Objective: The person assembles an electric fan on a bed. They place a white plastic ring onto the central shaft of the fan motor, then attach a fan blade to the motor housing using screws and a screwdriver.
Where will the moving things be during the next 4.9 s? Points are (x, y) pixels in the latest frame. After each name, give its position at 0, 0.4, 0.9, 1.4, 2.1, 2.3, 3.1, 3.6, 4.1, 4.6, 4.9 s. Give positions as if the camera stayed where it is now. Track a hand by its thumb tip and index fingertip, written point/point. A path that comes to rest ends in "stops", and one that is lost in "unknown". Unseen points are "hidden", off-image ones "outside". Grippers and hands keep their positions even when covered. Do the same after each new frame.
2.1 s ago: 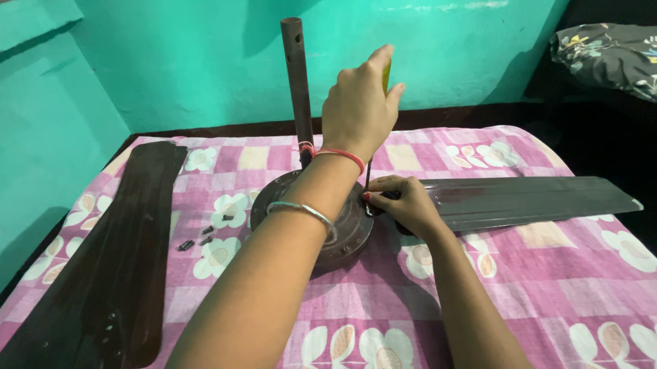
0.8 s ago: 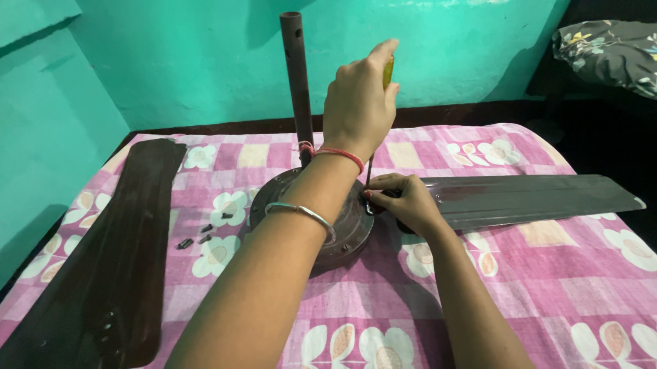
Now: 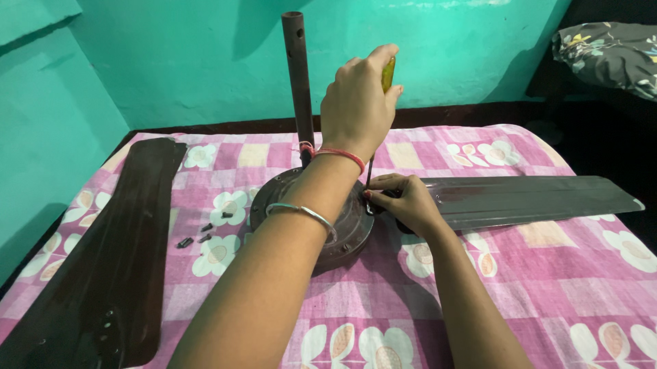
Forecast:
glossy dark brown fan blade: (513, 201) (512, 200) (515, 199) (510, 194) (507, 198) (513, 201) (513, 189) stops
left hand: (396, 90)/(390, 53) (392, 90)/(385, 49) (389, 95)/(383, 44) (389, 94)/(383, 41) (393, 96)/(390, 45) (393, 99)/(391, 46) (395, 96)/(394, 45) (396, 89)/(392, 44) (405, 88)/(400, 48) (397, 87)/(392, 39) (391, 89)/(389, 49)
right hand: (369, 194)/(367, 189) (369, 195)/(368, 189) (369, 192)/(367, 189) (504, 195)/(578, 214) (489, 203)/(493, 207) (482, 199)/(486, 203) (473, 200)/(478, 189) stops

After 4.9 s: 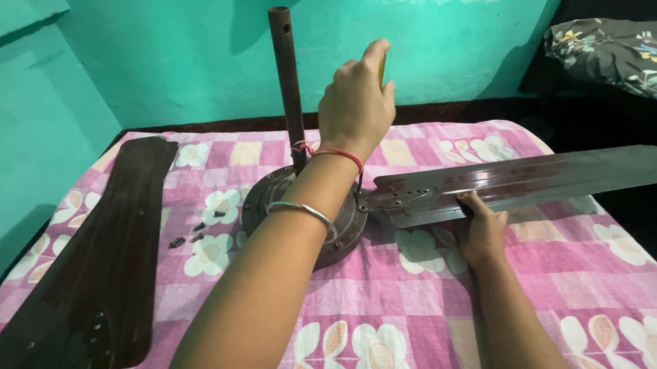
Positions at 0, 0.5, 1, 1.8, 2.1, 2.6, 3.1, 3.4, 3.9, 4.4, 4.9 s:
yellow-handled screwdriver: (382, 72) (377, 72) (377, 71) (376, 76) (384, 60) (360, 180) (379, 76) (372, 72) (368, 73) (377, 72) (376, 76)
left hand: (383, 85)/(380, 45) (385, 85)/(379, 42) (384, 84)/(380, 41) (384, 90)/(381, 48) (383, 86)/(378, 36) (378, 89)/(378, 39) (380, 88)/(380, 39) (376, 87)/(373, 34) (373, 91)/(367, 39) (378, 91)/(375, 39) (389, 90)/(380, 47)

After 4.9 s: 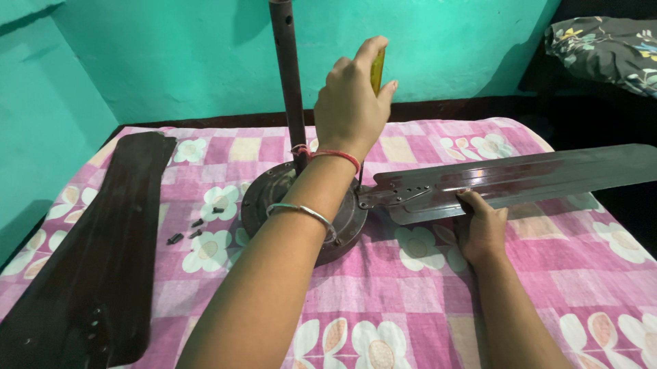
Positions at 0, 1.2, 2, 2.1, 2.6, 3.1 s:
yellow-handled screwdriver: (377, 73) (368, 70) (371, 70) (359, 170) (383, 64) (360, 185)
left hand: (389, 87)/(380, 42) (376, 88)/(372, 36) (377, 91)/(368, 41) (370, 88)/(367, 35) (382, 87)/(385, 39) (372, 96)/(385, 36)

